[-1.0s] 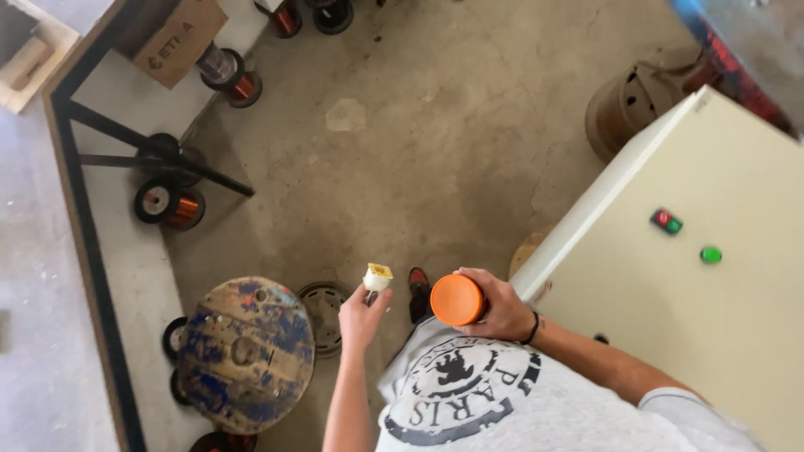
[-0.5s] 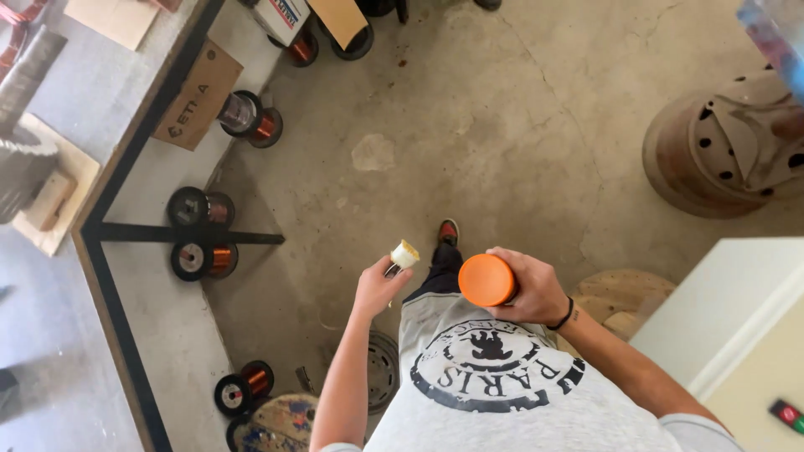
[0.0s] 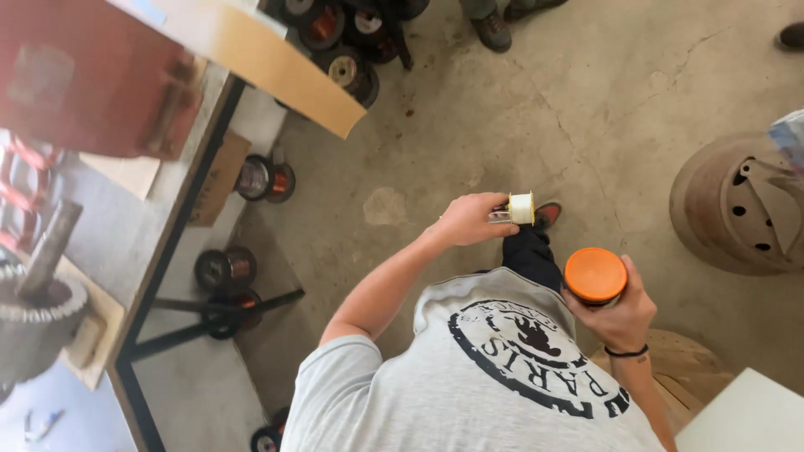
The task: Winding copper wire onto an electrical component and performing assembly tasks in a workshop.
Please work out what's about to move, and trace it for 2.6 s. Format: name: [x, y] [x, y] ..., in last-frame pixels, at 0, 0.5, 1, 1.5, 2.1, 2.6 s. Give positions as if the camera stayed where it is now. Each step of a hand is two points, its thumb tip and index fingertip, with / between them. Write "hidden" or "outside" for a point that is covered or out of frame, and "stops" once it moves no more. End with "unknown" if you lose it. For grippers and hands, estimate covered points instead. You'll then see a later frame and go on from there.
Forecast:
jar with orange lid: [595, 277] [727, 43] outside outside outside [627, 45]
small white spool with yellow label: [520, 208] [594, 53] outside outside [640, 2] [537, 72]
left hand: [517, 232]/[508, 206] [604, 63]/[579, 59] outside outside outside/[650, 6] [559, 75]/[548, 82]
right hand: [569, 291]/[629, 257] [695, 63]/outside outside outside outside [676, 41]/[616, 71]

